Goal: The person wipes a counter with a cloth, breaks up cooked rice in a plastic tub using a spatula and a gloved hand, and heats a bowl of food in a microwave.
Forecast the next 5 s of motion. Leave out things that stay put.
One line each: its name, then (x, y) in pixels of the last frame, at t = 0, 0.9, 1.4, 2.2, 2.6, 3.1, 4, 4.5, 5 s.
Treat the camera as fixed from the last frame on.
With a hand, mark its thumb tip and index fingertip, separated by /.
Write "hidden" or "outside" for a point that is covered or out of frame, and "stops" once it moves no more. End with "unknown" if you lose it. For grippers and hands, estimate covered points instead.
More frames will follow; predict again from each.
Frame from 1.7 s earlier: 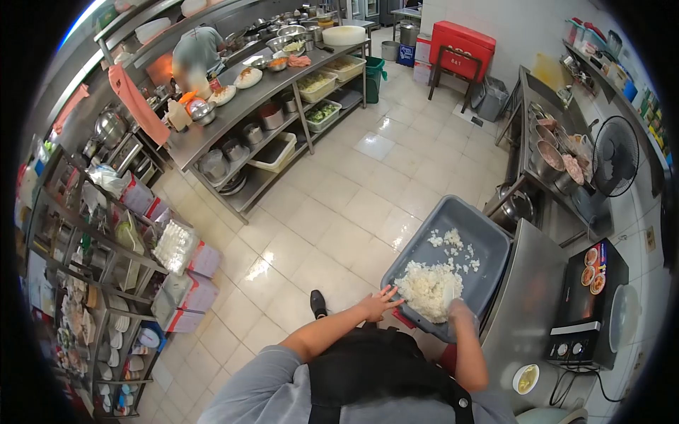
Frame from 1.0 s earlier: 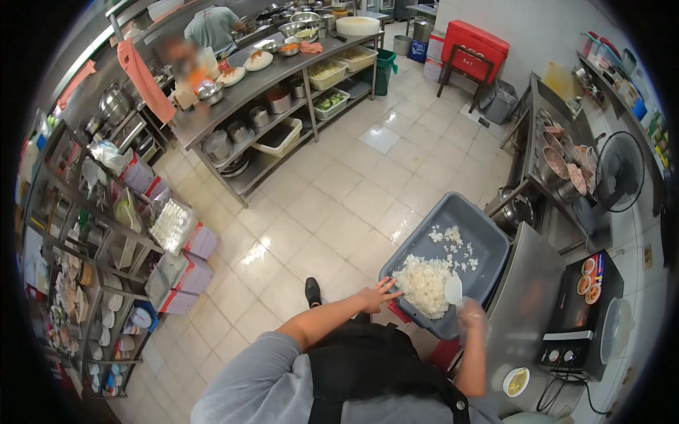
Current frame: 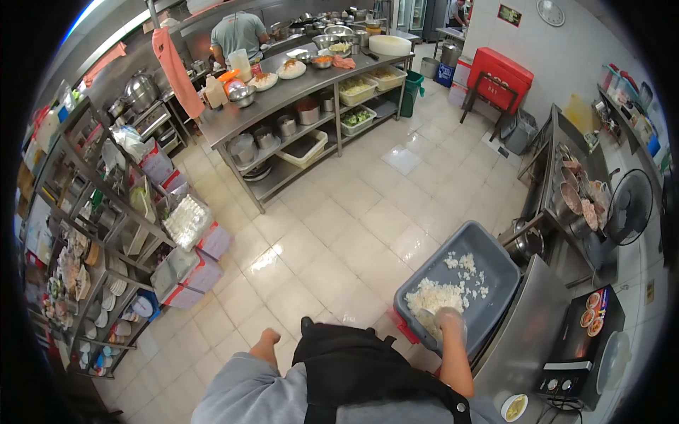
white plastic rice spatula: (428, 320) (417, 333) (422, 332) (426, 332) (417, 331) (420, 332) (415, 331) (425, 312) hidden
left hand: (280, 336)/(275, 337) (237, 325)/(238, 323) (247, 317)/(248, 315) (241, 314)/(242, 312) (246, 316)/(247, 312) (244, 312)/(245, 309) (249, 316)/(250, 314) (263, 271)/(263, 271) (279, 209)/(280, 208)
right hand: (442, 316)/(443, 317) (382, 316)/(403, 306) (386, 317)/(399, 308) (397, 309)/(405, 306) (380, 318)/(392, 312) (381, 317)/(397, 308) (381, 311)/(387, 310) (399, 315)/(401, 316) (339, 208)/(346, 210)

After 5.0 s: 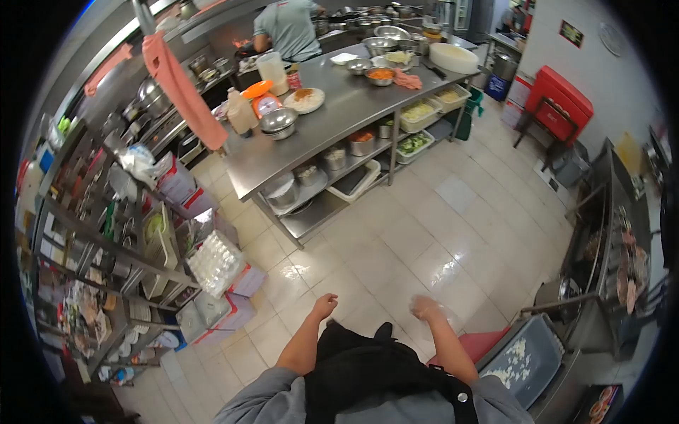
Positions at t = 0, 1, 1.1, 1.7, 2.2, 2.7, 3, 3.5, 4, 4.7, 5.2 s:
left hand: (337, 301)/(337, 296) (238, 182)/(235, 177) (252, 157)/(250, 156) (272, 129)/(277, 135) (268, 133)/(270, 140) (266, 134)/(268, 141) (262, 132)/(268, 138) (260, 159)/(248, 151) (265, 173)/(250, 155) (260, 179)/(250, 154) (259, 178)/(251, 153)
right hand: (410, 308)/(417, 307) (342, 214)/(346, 213) (332, 187)/(335, 192) (307, 75)/(315, 70) (286, 76)/(293, 72) (293, 75)/(297, 70) (304, 80)/(308, 75) (367, 106)/(369, 104) (356, 224)/(359, 226) (353, 212)/(356, 209) (307, 143)/(318, 129)

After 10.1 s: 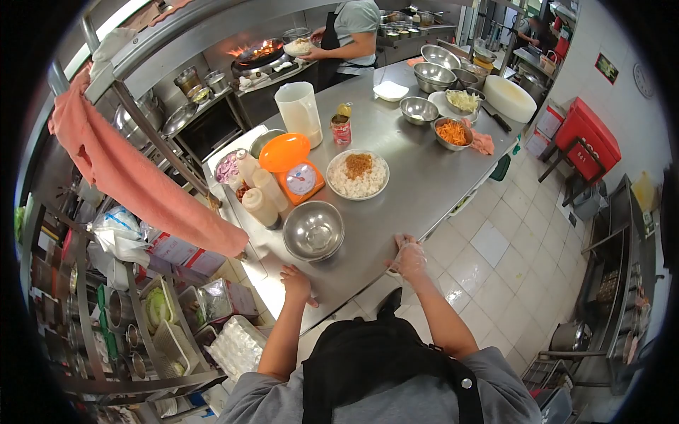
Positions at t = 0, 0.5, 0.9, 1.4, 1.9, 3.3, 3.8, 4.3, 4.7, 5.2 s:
plate of rice with brown seasoning: (358, 174) (358, 174) (358, 174) (358, 174) (364, 165) (370, 114) stops
left hand: (313, 309)/(289, 265) (313, 310)/(289, 265) (314, 309)/(290, 265) (314, 309)/(291, 265) (313, 309)/(289, 266) (315, 306)/(289, 266) (302, 290)/(291, 275) (303, 307)/(280, 284) (304, 314)/(286, 292) (304, 313)/(287, 293)
right hand: (390, 265)/(399, 235) (387, 264)/(399, 236) (387, 264)/(398, 236) (382, 241)/(386, 230) (375, 177)/(369, 176) (456, 238)/(452, 233) (435, 340)/(436, 342) (431, 322)/(432, 319) (398, 266)/(404, 250) (384, 271)/(388, 256)

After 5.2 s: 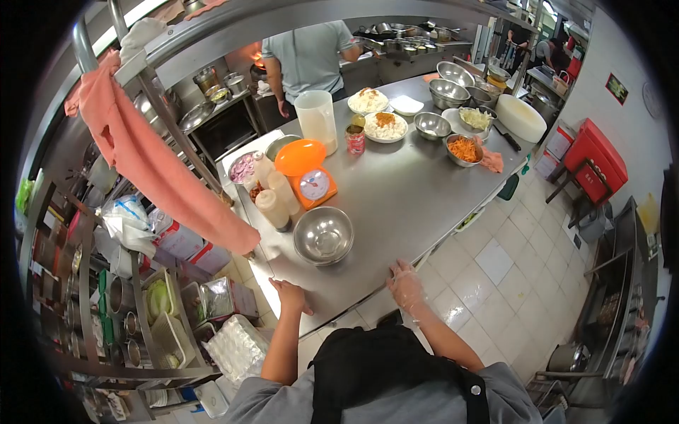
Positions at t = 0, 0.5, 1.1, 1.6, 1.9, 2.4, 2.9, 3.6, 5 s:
left hand: (308, 316)/(292, 295) (308, 315)/(289, 288) (307, 315)/(287, 283) (308, 314)/(288, 283) (307, 314)/(288, 283) (308, 315)/(287, 281) (370, 321)/(366, 315) (447, 421)/(451, 415) outside
right hand: (390, 279)/(394, 265) (394, 279)/(395, 267) (394, 278)/(394, 265) (395, 279)/(394, 265) (394, 278)/(393, 265) (397, 279)/(395, 266) (420, 353)/(420, 352) outside unknown

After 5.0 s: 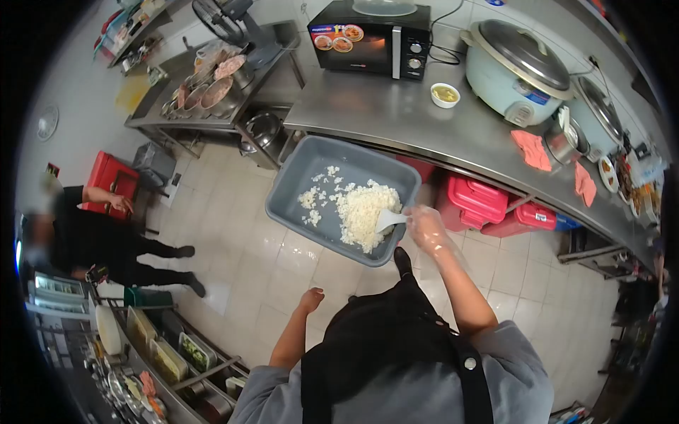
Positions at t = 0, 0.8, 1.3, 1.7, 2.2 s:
white plastic rice spatula: (394, 218) (393, 204) (370, 187) (378, 190) (381, 189)
left hand: (324, 296)/(322, 292) (369, 320)/(366, 319) (358, 265)/(346, 268) (371, 256)/(353, 263) (371, 255)/(353, 262)
right hand: (412, 218)/(412, 214) (408, 213)/(398, 208) (380, 191)/(381, 195) (379, 192)/(384, 191) (394, 189)/(391, 190)

